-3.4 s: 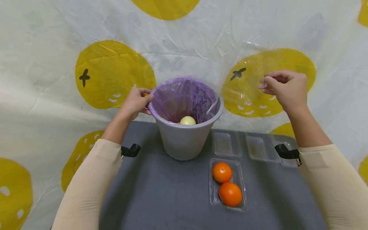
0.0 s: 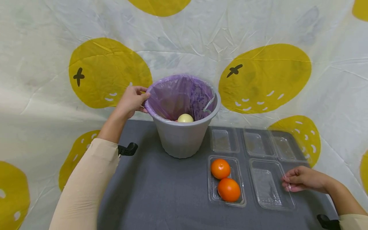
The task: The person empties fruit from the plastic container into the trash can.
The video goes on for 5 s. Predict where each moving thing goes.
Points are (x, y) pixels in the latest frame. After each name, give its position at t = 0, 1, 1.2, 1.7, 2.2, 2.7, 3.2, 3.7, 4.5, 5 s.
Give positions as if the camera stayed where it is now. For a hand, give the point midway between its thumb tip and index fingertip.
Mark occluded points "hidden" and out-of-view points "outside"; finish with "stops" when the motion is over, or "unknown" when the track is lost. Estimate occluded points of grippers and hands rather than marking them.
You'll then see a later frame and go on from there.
clear plastic fruit container: (226, 180) (226, 180) (226, 180) (226, 180) (226, 180) (226, 180) (226, 181) (226, 182) (230, 171) (232, 159)
smaller orange: (220, 169) (220, 169) (220, 169) (220, 169) (220, 169) (220, 169) (221, 170) (219, 170) (223, 159) (227, 148)
larger orange: (229, 190) (229, 190) (229, 190) (229, 190) (229, 190) (229, 190) (229, 191) (229, 191) (232, 181) (235, 169)
right hand: (289, 183) (293, 164) (283, 161) (263, 159) (251, 166) (244, 174) (241, 179) (241, 179) (247, 168) (250, 157)

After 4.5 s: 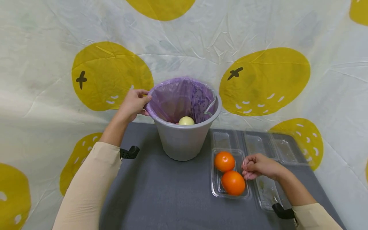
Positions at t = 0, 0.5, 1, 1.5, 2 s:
clear plastic fruit container: (231, 173) (233, 161) (236, 148) (245, 131) (251, 114)
smaller orange: (224, 162) (227, 150) (232, 136) (242, 119) (249, 102)
larger orange: (233, 183) (235, 172) (239, 158) (247, 141) (251, 123)
right hand: (248, 170) (251, 159) (256, 146) (267, 131) (273, 115)

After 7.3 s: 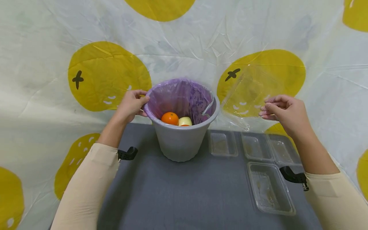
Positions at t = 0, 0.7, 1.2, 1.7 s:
clear plastic fruit container: hidden (239, 154) (232, 170) (229, 181)

